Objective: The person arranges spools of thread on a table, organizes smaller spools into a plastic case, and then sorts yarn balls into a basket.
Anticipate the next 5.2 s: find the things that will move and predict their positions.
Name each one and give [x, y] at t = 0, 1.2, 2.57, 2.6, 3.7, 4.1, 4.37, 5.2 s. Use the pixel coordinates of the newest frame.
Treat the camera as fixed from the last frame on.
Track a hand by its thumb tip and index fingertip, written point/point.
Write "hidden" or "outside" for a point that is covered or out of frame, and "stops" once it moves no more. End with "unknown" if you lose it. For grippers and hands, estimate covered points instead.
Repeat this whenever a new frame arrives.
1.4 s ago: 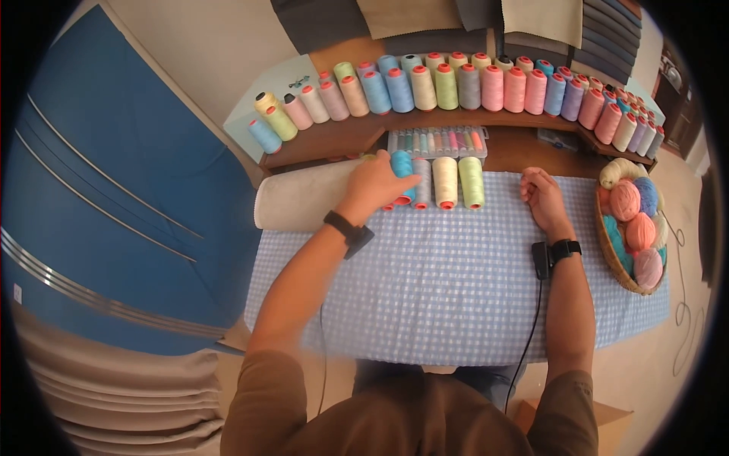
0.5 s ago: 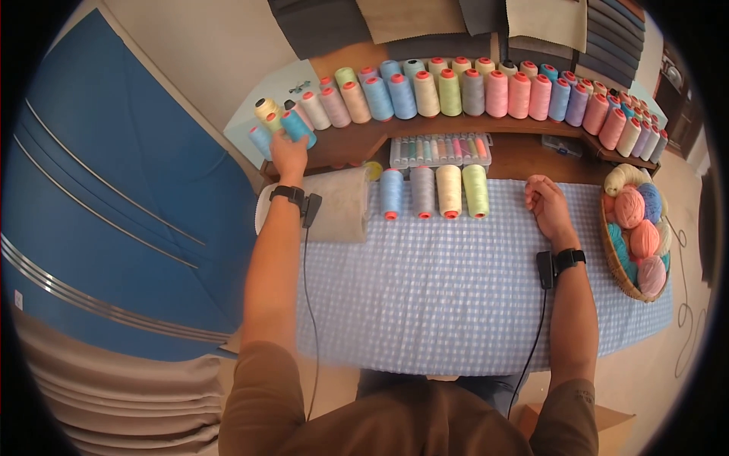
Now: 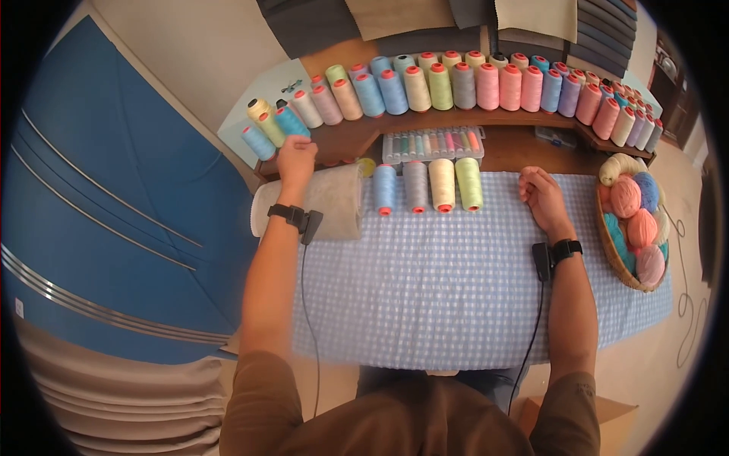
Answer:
light blue thread cone: [385, 188] [385, 188] [385, 188] [385, 188] [291, 145] [287, 139] stops
cream thread cone: [442, 185] [442, 185] [442, 185] [442, 185] [442, 185] [442, 185] [442, 185] [330, 130]
left hand: [312, 146]/[303, 141] [398, 179]/[408, 166] [278, 155]/[262, 155] [277, 157]/[261, 156] [299, 146]/[279, 148] [295, 153]/[280, 154] [363, 166]/[364, 150] [343, 137]/[321, 135]

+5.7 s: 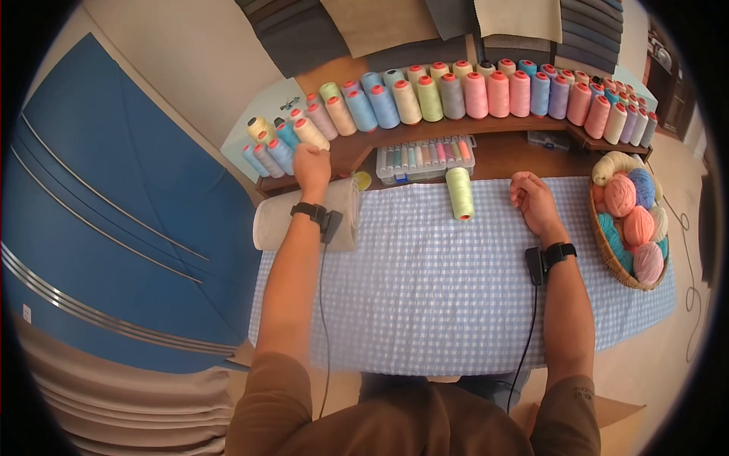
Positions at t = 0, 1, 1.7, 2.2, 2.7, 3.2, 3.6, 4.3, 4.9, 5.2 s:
light green thread cone: [460, 194] [440, 177] [302, 152] stops
left hand: [324, 152]/[315, 151] [446, 194]/[436, 173] [313, 168]/[296, 169] [364, 284]/[361, 278] [359, 345]/[355, 334] [394, 366]/[391, 356] [408, 390]/[408, 381] [400, 209]/[385, 190] [395, 207]/[387, 194] [390, 204]/[390, 194]
right hand: [518, 178]/[516, 179] [519, 178]/[516, 179] [518, 180]/[516, 179] [522, 167]/[518, 166] outside unknown

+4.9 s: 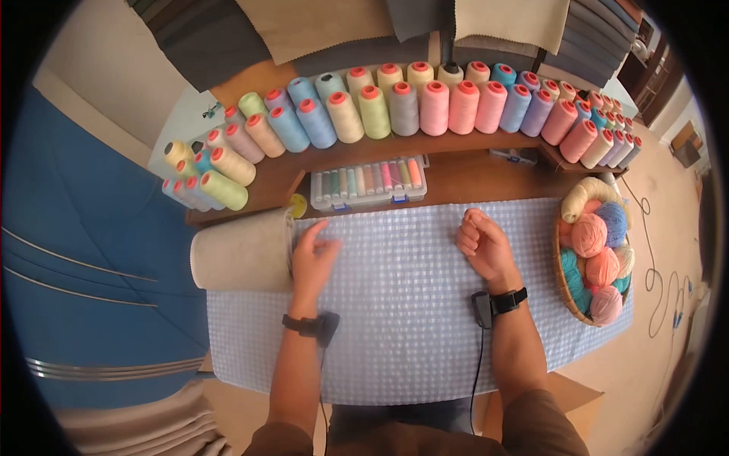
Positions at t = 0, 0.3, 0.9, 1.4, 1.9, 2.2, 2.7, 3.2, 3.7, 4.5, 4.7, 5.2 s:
clear plastic thread case: [369, 184] [369, 184] [369, 184] [369, 184] [369, 184] [379, 181] [380, 240] [385, 253] [385, 257] [379, 247] [378, 245] [381, 263]
left hand: [335, 244]/[326, 225] [330, 243]/[329, 227] [330, 239]/[318, 215] [323, 226]/[311, 206] [329, 195]/[322, 193] [336, 199]/[332, 196] [323, 288]/[319, 265] [339, 302]/[324, 279] [343, 307]/[313, 279] [324, 222]/[309, 202] [324, 224]/[318, 205] [319, 249]/[318, 230]
right hand: [476, 215]/[471, 221] [476, 216]/[472, 223] [474, 218]/[469, 223] [478, 216]/[473, 220] [478, 216]/[475, 221] [477, 217]/[474, 221] [478, 216]/[473, 217] [469, 221]/[459, 213] [455, 233]/[442, 221] [456, 228]/[444, 217] [453, 232]/[441, 217] [448, 237]/[439, 226]

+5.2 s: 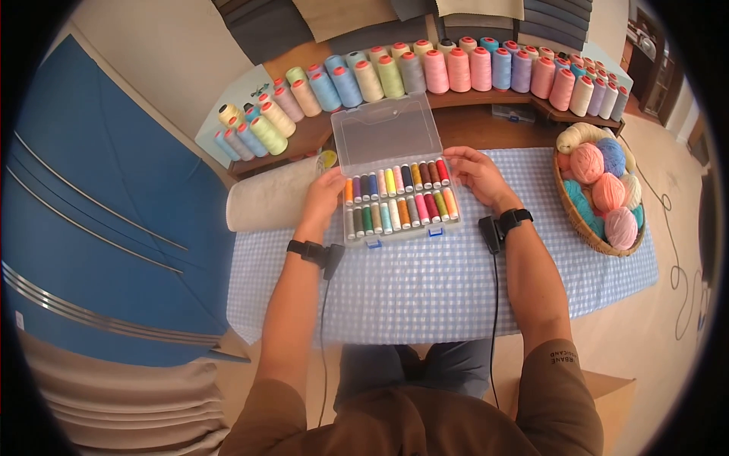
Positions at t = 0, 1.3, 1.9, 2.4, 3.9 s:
small red thread spool: [442, 171] [442, 171] [442, 171] [442, 171] [470, 172]
left hand: [344, 178]/[344, 169] [341, 194]/[337, 177] [340, 193]/[337, 199] stops
right hand: [453, 160]/[445, 154] [454, 160]/[444, 153] [454, 159]/[444, 152] [452, 159]/[444, 153] [467, 157]/[468, 160]

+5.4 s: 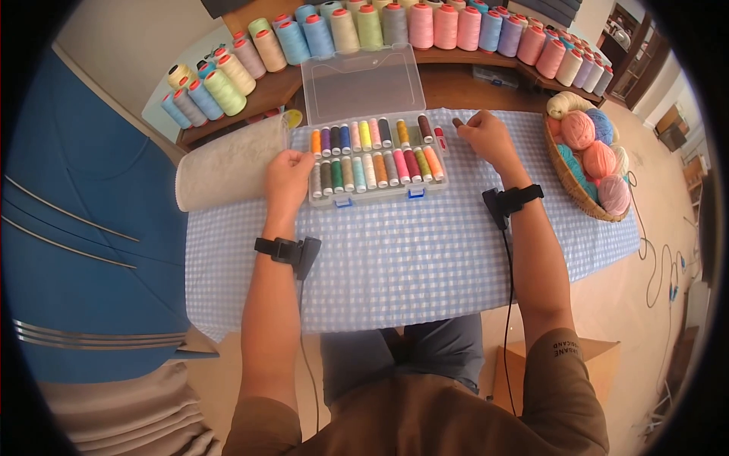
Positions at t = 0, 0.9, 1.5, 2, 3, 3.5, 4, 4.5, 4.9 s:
small brown thread spool: [459, 124] [453, 133] [450, 138] stops
small dark brown thread spool: [425, 129] [411, 129] [457, 132] hidden hidden [460, 136] stops
small peach thread spool: [433, 163] [433, 163] [433, 163] [433, 163] [450, 134] [474, 140] [461, 147] stops
small mustard thread spool: [402, 132] [402, 132] [402, 132] [402, 132] [402, 132] [402, 132] [402, 132] [394, 129] [438, 95]
right hand: [459, 129]/[472, 131] [419, 134]/[430, 132] [457, 135]/[466, 138] [440, 135]/[438, 129] [463, 118]/[461, 122] [474, 131]/[478, 128] [441, 118]/[442, 114] [395, 127]/[405, 122] [436, 111]/[443, 111]

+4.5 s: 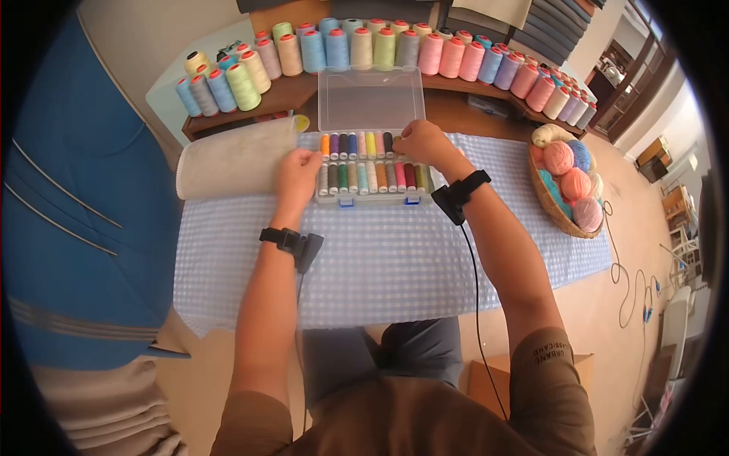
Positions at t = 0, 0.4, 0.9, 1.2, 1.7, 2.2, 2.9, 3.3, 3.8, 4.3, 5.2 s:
small mustard thread spool: [399, 144] [442, 118] [442, 152] [442, 152] [442, 152] [442, 152] [442, 152] [442, 152] hidden hidden hidden
small olive green thread spool: [420, 177] [420, 177] [420, 177] [419, 180] [414, 171] [453, 153] stops
small maroon thread spool: [410, 177] [410, 177] [410, 177] [410, 177] [410, 177] [410, 177] [396, 173] [467, 142] hidden hidden [457, 150]
small pink thread spool: [401, 177] [401, 177] [401, 177] [401, 177] [401, 177] [401, 177] [401, 177] [401, 177] [401, 177] [418, 156] hidden
right hand: [400, 142]/[408, 139] [437, 132]/[443, 132] [445, 138]/[450, 138] [416, 167]/[431, 169] [414, 181]/[427, 178] [453, 150]/[462, 165] [395, 178]/[417, 188] [466, 146]/[477, 158] [433, 155]/[440, 157] [415, 156]/[431, 157] [414, 172]/[422, 166]

